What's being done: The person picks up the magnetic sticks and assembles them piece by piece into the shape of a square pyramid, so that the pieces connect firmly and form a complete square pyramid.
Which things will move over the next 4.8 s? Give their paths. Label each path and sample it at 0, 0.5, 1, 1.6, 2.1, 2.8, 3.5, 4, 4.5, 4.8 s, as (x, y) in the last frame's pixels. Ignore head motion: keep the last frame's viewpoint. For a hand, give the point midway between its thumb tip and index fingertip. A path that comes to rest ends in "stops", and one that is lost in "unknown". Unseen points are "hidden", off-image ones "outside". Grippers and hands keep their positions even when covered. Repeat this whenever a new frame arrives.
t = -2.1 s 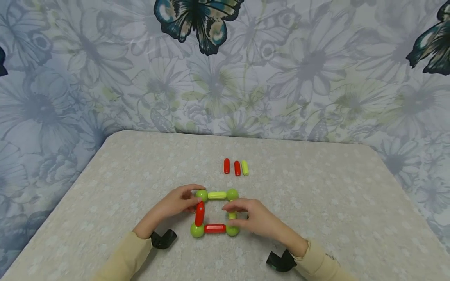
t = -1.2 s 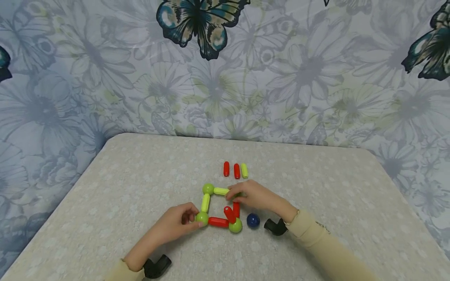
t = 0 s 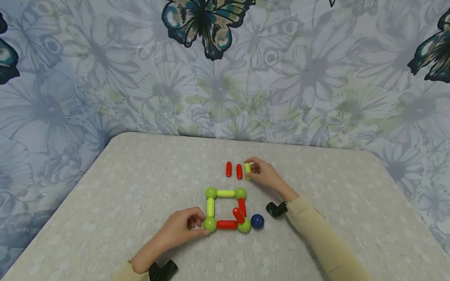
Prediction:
yellow-green magnetic stick: (248, 171) (243, 173) (205, 212) (207, 215) (208, 215) (207, 218) (228, 229) (240, 224) stops
left hand: (202, 228) (202, 229) (201, 229) (201, 229) (198, 222) (206, 195) (197, 218) (201, 223) stops
right hand: (239, 169) (235, 170) (197, 206) (197, 211) (218, 210) (235, 216) (234, 196) (239, 172) (231, 171) (233, 171)

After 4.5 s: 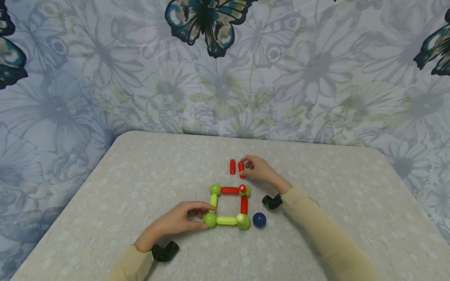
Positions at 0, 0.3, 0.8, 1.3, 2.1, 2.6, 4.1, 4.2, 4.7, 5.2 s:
yellow-green magnetic stick: (241, 219) (241, 219) (241, 219) (241, 219) (241, 219) hidden (244, 185) stops
red magnetic stick: (241, 169) (243, 170) (243, 174) (209, 218) (209, 213) (210, 218) (242, 217) (245, 216) stops
left hand: (206, 218) (208, 219) (209, 217) (209, 216) (208, 218) (203, 208) (204, 215) stops
right hand: (235, 168) (237, 168) (234, 172) (198, 218) (200, 212) (224, 224) (235, 186) (237, 179) (226, 164) (227, 164)

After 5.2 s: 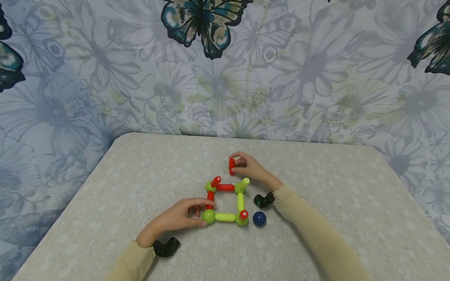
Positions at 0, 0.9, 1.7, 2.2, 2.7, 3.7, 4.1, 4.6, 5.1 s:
yellow-green magnetic stick: (244, 183) (244, 183) (244, 183) (244, 183) (244, 183) (244, 183) (241, 185) (236, 191) (237, 192)
red magnetic stick: (243, 215) (243, 215) (243, 215) (248, 214) (241, 204) (237, 207) stops
red magnetic stick: (232, 166) (225, 187) (213, 211) (213, 210) (218, 206) stops
left hand: (206, 214) (207, 214) (206, 214) (209, 212) (214, 206) (209, 191) (214, 188) stops
right hand: (225, 165) (216, 183) (204, 209) (241, 207) (232, 203) (243, 184) (233, 184) (225, 190) (237, 196)

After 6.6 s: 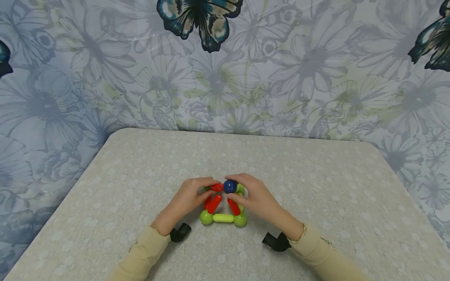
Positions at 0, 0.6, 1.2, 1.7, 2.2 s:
left hand: (212, 189) (211, 188) (218, 190) (218, 192) (219, 197)
right hand: (221, 187) (219, 190) (228, 190) (229, 190) (229, 209)

